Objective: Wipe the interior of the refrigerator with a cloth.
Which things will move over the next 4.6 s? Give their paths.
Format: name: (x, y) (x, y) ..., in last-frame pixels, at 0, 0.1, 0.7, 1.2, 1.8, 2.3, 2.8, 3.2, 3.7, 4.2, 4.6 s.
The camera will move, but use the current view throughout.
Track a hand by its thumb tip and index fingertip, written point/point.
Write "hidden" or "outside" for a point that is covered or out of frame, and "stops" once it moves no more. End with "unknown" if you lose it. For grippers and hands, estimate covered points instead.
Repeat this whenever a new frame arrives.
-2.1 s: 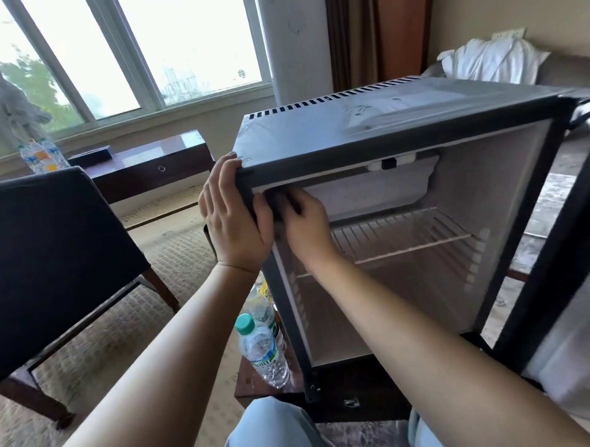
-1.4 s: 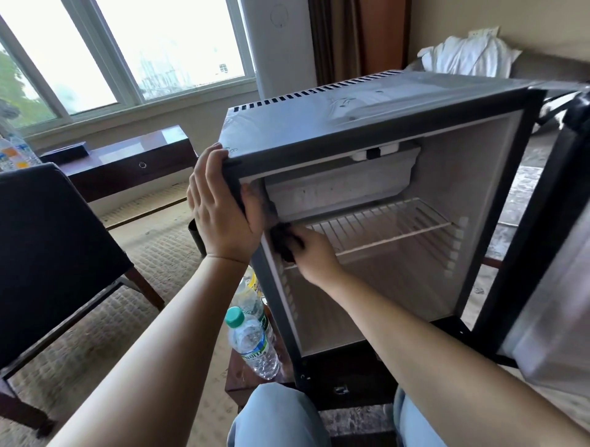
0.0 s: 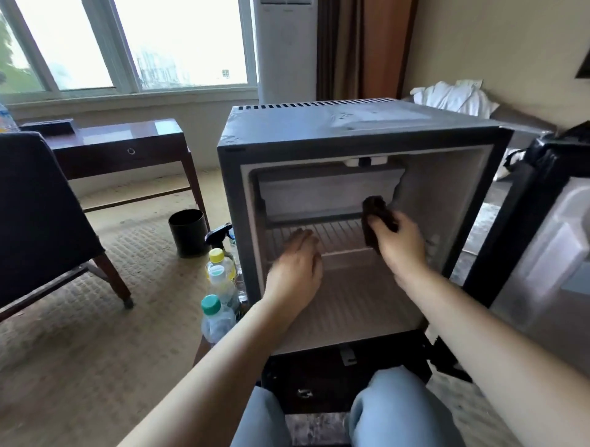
dark brown cloth: (376, 218) (381, 203) (400, 158) (374, 166) (353, 161) (378, 197) (373, 188) (364, 195) (355, 193) (359, 195) (377, 192)
left hand: (316, 252)/(317, 237) (322, 235)/(314, 231) (309, 225)/(294, 226) stops
right hand: (372, 213)/(371, 208) (378, 203)/(376, 195) (396, 147)/(394, 140) (377, 164)/(381, 162) (351, 170)/(351, 163) (380, 207)/(385, 193) (382, 188)/(378, 180) (371, 197)/(367, 189) (363, 196)/(359, 184) (368, 195)/(363, 187) (379, 197)/(381, 182)

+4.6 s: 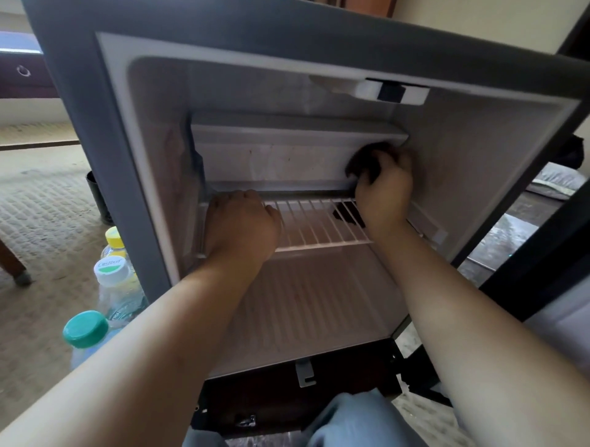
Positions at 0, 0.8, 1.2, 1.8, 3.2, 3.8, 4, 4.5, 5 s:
dark brown cloth: (366, 164) (332, 168) (308, 185) (291, 185) (251, 169) (318, 192) (320, 193) (299, 183) (353, 185)
left hand: (267, 202)/(248, 203) (267, 201)/(250, 203) (268, 201)/(248, 202) (262, 193)/(250, 206) (260, 278)/(254, 234) (256, 280)/(253, 233) stops
right hand: (369, 170)/(374, 150) (322, 198)/(319, 165) (319, 195)/(310, 173) (305, 171)/(298, 162) (251, 168)/(242, 149) (336, 184)/(321, 173) (314, 194)/(320, 178) (317, 185)/(310, 170) (375, 185)/(366, 171)

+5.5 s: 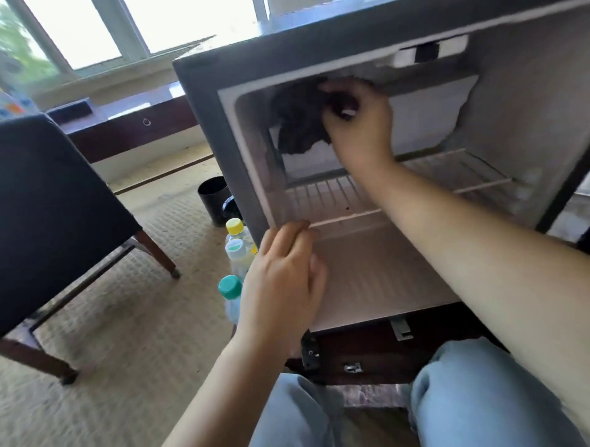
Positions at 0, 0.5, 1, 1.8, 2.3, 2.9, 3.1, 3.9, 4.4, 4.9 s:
dark brown cloth: (304, 112) (276, 153) (250, 147) (504, 134) (478, 127) (566, 68) (534, 108) (481, 144) (476, 90) (433, 90)
left hand: (309, 254)/(311, 238) (260, 202)/(241, 200) (256, 217)/(240, 205) (389, 175)/(372, 167) (376, 176)/(356, 172) stops
right hand: (326, 111)/(320, 89) (279, 155)/(273, 133) (273, 157)/(257, 125) (516, 173)/(518, 163) (500, 159)/(513, 157) outside outside/(570, 107) (510, 146)/(497, 143) (486, 131)/(479, 101) (435, 85)/(433, 70)

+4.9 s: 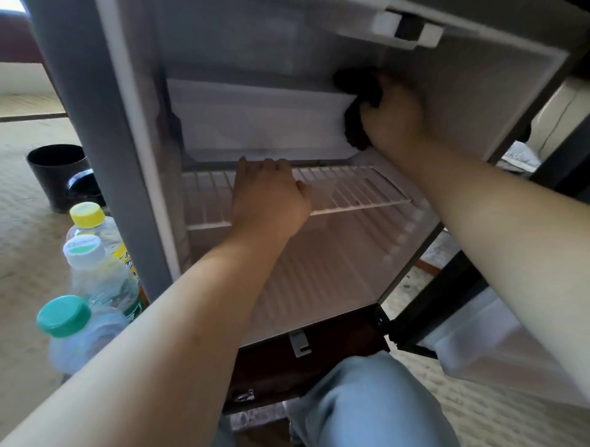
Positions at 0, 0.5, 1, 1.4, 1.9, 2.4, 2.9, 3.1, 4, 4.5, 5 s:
dark brown cloth: (359, 100) (273, 83) (263, 57) (218, 48) (308, 63) (336, 61) (277, 57) (283, 53) (335, 74) (347, 76) (364, 162)
left hand: (295, 179)/(277, 169) (266, 169)/(246, 170) (248, 171)/(230, 171) (240, 179)/(230, 186) (245, 169)/(229, 171) (244, 169)/(228, 171) (244, 168)/(230, 172) (241, 166)/(231, 171) (242, 171)/(228, 174) (241, 170)/(228, 173) (259, 255)/(260, 205)
right hand: (364, 95)/(360, 81) (286, 88)/(272, 65) (291, 42)/(284, 36) (235, 45)/(218, 26) (300, 82)/(302, 69) (343, 53)/(370, 36) (297, 63)/(291, 42) (312, 49)/(314, 38) (355, 76)/(345, 66) (370, 75)/(361, 68) (376, 184)/(368, 171)

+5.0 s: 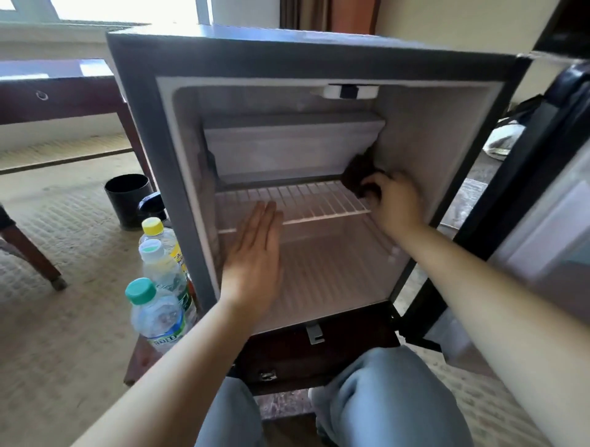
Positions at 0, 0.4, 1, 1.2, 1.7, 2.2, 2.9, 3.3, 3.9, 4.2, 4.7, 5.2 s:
dark brown cloth: (361, 175) (352, 262) (304, 272) (269, 281) (331, 259) (349, 266) (331, 239) (353, 273) (273, 261) (292, 233) (299, 222) (303, 208)
left hand: (272, 253)/(272, 214) (276, 334)/(280, 300) (283, 306)/(281, 284) (263, 307)/(257, 286) (273, 304)/(268, 281) (276, 295)/(271, 272) (281, 297)/(277, 278) (285, 303)/(281, 280) (270, 286)/(268, 272) (272, 282)/(268, 262) (278, 276)/(272, 259) (282, 273)/(275, 256)
right hand: (373, 193)/(366, 183) (359, 278)/(352, 268) (289, 287)/(288, 274) (255, 313)/(250, 286) (316, 266)/(315, 263) (340, 280)/(340, 268) (322, 248)/(322, 240) (341, 284)/(344, 278) (272, 266)/(271, 254) (293, 242)/(306, 224) (305, 225)/(312, 208) (312, 220)/(308, 209)

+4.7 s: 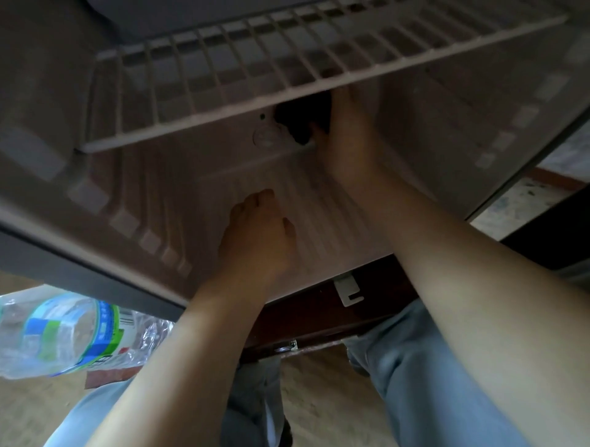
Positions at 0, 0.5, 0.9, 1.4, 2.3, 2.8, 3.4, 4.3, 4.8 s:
dark brown cloth: (305, 115) (309, 87) (321, 126) (343, 131) (231, 166) (209, 164) (318, 147) (245, 298) (325, 253)
left hand: (281, 212)/(268, 186) (286, 207)/(272, 180) (296, 204)/(280, 173) (303, 206)/(290, 176) (269, 244)/(248, 225) (268, 248)/(247, 215) (289, 243)/(271, 202) (296, 373)/(292, 334) (280, 326)/(279, 270)
right hand: (315, 119)/(325, 85) (327, 109)/(318, 88) (340, 122)/(329, 108) (355, 134)/(355, 119) (236, 176)/(229, 168) (215, 165)/(211, 152) (324, 154)/(319, 140) (260, 299)/(231, 288) (340, 267)/(325, 244)

